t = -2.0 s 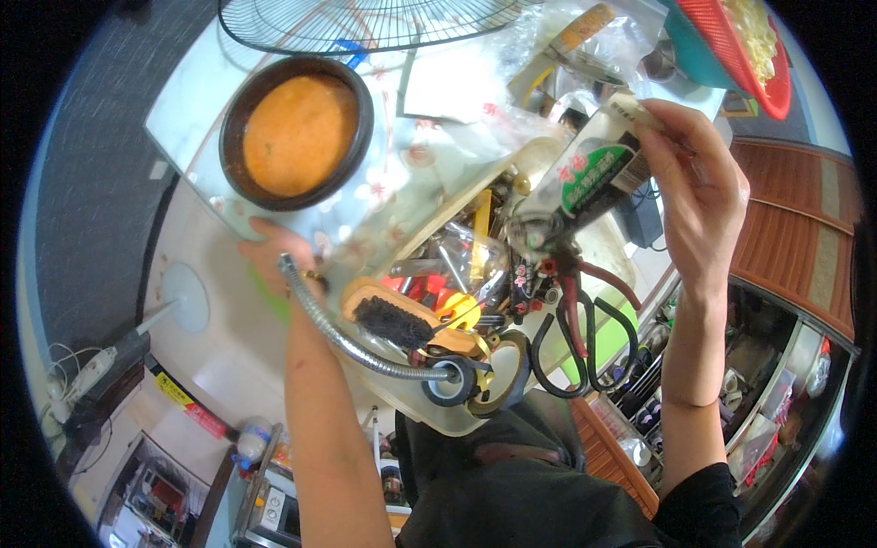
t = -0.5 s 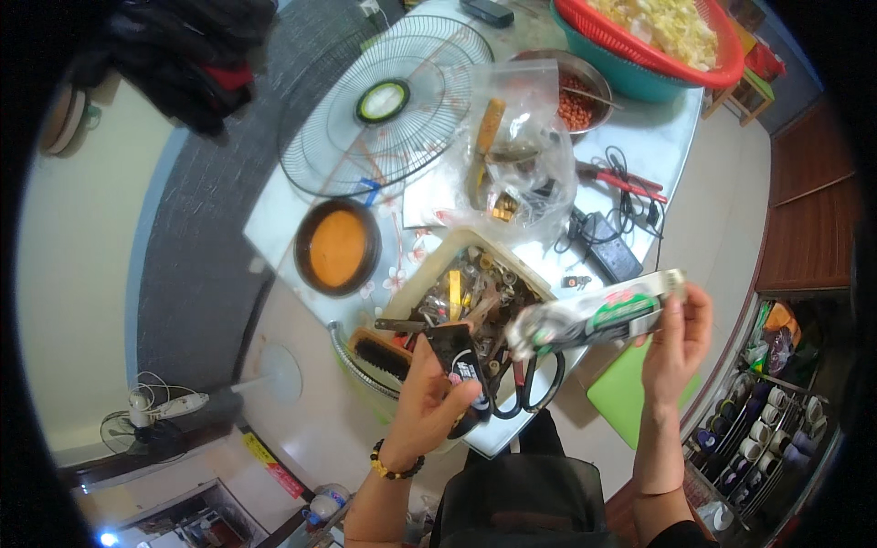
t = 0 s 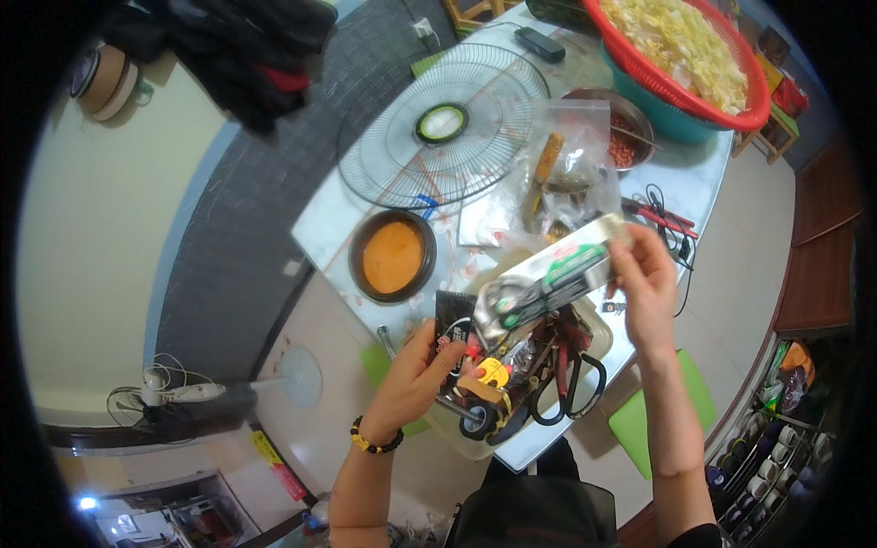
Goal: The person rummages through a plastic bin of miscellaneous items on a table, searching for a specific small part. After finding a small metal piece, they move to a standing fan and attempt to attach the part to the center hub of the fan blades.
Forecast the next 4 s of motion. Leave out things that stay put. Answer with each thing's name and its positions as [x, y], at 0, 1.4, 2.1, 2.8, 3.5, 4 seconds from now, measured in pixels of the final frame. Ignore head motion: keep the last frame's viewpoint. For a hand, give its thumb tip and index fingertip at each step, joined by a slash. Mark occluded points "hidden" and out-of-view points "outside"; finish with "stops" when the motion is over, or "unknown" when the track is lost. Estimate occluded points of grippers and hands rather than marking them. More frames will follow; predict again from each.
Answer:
white and green glue package: [551, 284] [511, 339] [470, 248] [462, 260] stops
small black packet: [455, 329] [456, 382] [449, 336] [444, 301] stops
black-handled scissors: [566, 381] [566, 381] [566, 381] [574, 333] [543, 275] [543, 275]
red-handled pliers: [565, 349] [565, 349] [565, 349] [567, 307] [513, 308] [513, 308]
left hand: [462, 346]/[468, 329] [484, 386]/[472, 349] [466, 280]/[457, 271] [527, 450]/[517, 433] [497, 416]/[500, 393] [538, 367]/[531, 364]
right hand: [612, 239]/[606, 227] [563, 289]/[559, 283] [608, 353]/[610, 336] [584, 349]/[596, 330] [636, 278]/[642, 255] [601, 343]/[606, 336]

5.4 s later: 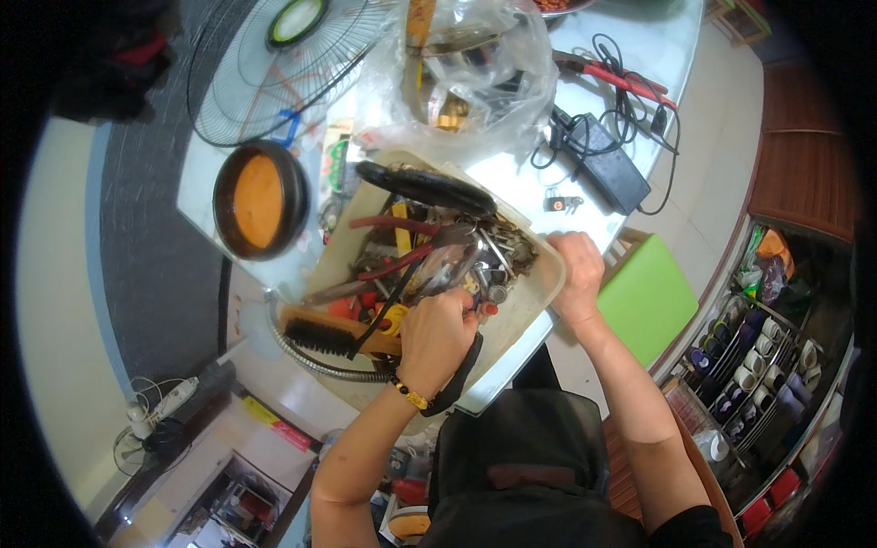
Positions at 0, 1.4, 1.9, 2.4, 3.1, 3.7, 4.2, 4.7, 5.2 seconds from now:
blue key fob: hidden [459, 329] [434, 342] [473, 247] [470, 226] stops
left hand: [471, 312]/[463, 306] [439, 330]/[450, 302] [426, 329]/[465, 311] [461, 261]/[474, 239] [465, 309]/[467, 303] [456, 305]/[461, 297] [461, 308]/[460, 303] [453, 305]/[439, 290] [439, 402]/[417, 392]

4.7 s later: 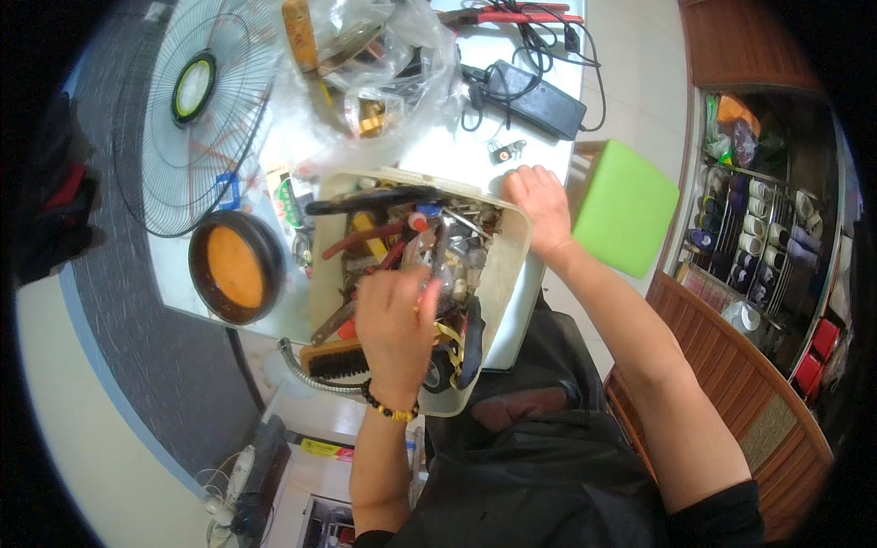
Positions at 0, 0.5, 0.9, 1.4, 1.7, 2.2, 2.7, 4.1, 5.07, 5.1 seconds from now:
large black tape roll: [469, 342] [461, 349] [361, 272] [385, 260] stops
small silver metal piece: hidden hidden hidden hidden hidden [466, 294] [454, 261] hidden hidden hidden
small round metal fitting: hidden hidden hidden hidden hidden hidden hidden [416, 303] [457, 233] [455, 219]
left hand: [444, 285]/[426, 278] [467, 376]/[445, 375] [342, 302]/[336, 294] [392, 312]/[371, 287] [470, 291]/[473, 279] [470, 298]/[460, 275] [443, 275]/[442, 249] [422, 306]/[416, 286] [449, 279]/[434, 237] [450, 278]/[433, 234]

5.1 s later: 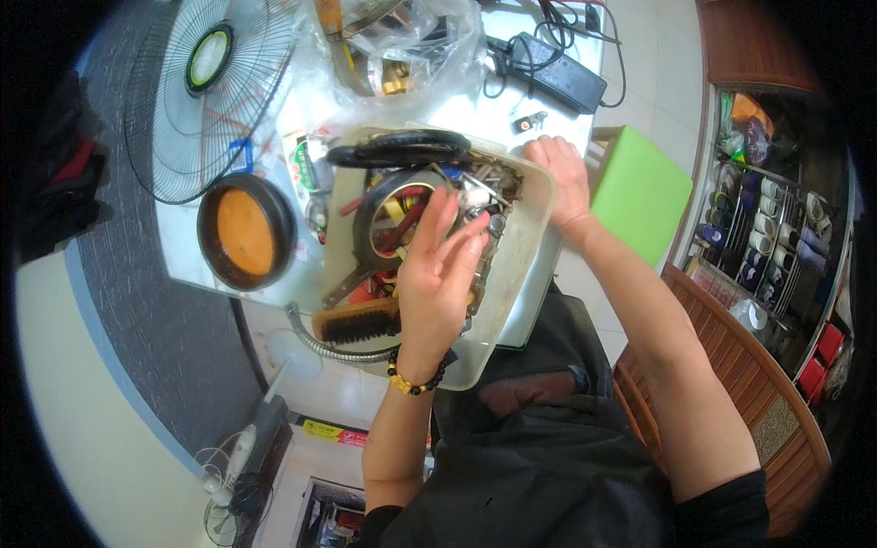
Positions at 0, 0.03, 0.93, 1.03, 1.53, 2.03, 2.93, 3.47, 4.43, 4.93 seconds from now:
translucent plastic bin: [436, 253] [436, 254] [443, 247] [443, 247] [446, 247] [449, 248] [464, 230] [465, 223] [434, 270] [434, 270]
small black tape roll: hidden hidden [444, 335] [443, 335] [455, 254] [474, 244] stops
flexible metal hose: [333, 353] [333, 353] [357, 354] [358, 354] [389, 298] [383, 290] [402, 198] stops
wooden brush with black bristles: [359, 322] [359, 322] [380, 315] [381, 315] [386, 296] [390, 285] [370, 265] stops
left hand: [468, 243]/[453, 201] [469, 241]/[453, 198] [404, 357]/[396, 346] [404, 356]/[396, 344] [396, 306]/[386, 295] [412, 327]/[398, 289] [278, 326]/[275, 314] [293, 283]/[316, 297] [283, 278]/[301, 294] [293, 269]/[308, 289]
right hand: [525, 166]/[529, 159] [524, 166]/[529, 159] [527, 166]/[532, 155] [529, 167]/[533, 155] [528, 166]/[533, 155] [529, 166]/[532, 153] [538, 170]/[539, 148] [575, 151]/[576, 137] [564, 253]/[518, 255] [562, 255]/[522, 255]

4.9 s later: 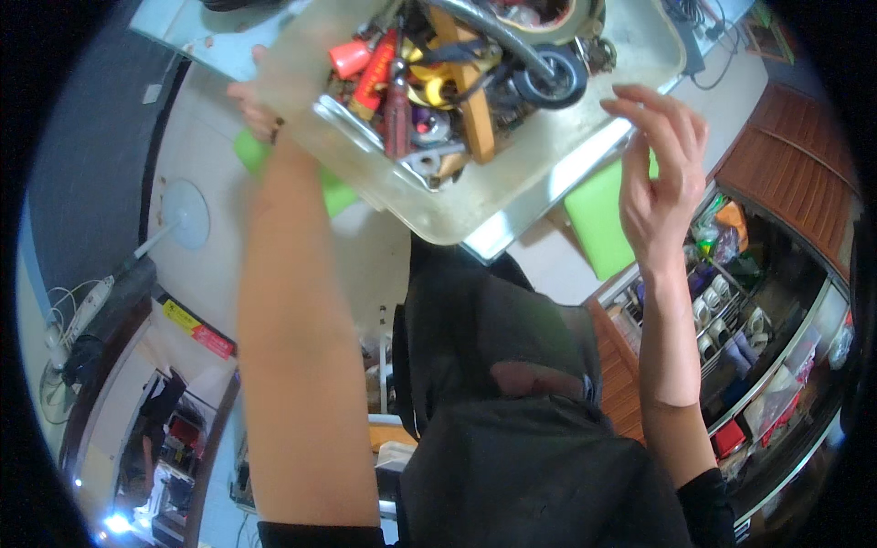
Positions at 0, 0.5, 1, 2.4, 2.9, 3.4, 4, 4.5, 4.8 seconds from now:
metal tweezers: [354, 127] [354, 127] hidden hidden hidden [357, 47] [438, 51] [400, 96] [381, 122]
left hand: [261, 44]/[254, 88] [275, 50]/[257, 92] stops
right hand: [641, 144]/[611, 108] [411, 127]/[390, 109] [368, 109]/[345, 97] [457, 167]/[447, 150] [413, 171]/[416, 158] [425, 64]/[401, 39] [458, 108]/[448, 84] [422, 165]/[425, 150] [421, 166]/[422, 154]

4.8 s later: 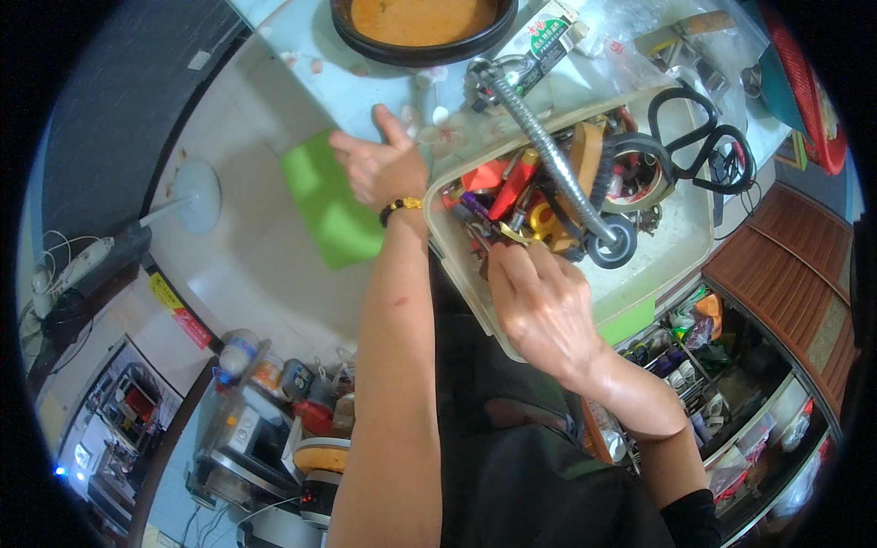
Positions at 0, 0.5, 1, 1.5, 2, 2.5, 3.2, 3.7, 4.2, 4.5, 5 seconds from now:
metal tweezers: [482, 240] [528, 262] [575, 286] [560, 360] [544, 302] [550, 204] [565, 295] [557, 272] [535, 283] [523, 289] [588, 275]
left hand: [381, 106]/[348, 139] [382, 105]/[347, 139] [423, 246]/[368, 211] [450, 357]/[462, 343] [431, 300]/[438, 287] [503, 332]/[481, 324] [499, 331]/[486, 325] [497, 332]/[488, 322] stops
right hand: [507, 290]/[512, 282] [517, 271]/[519, 268] [612, 312]/[611, 292] [584, 375]/[583, 352] [584, 342]/[580, 314] [598, 255]/[595, 222] [597, 327]/[599, 314] [604, 308]/[603, 297] [553, 323]/[554, 313] [566, 318]/[565, 309] [629, 297]/[636, 284]

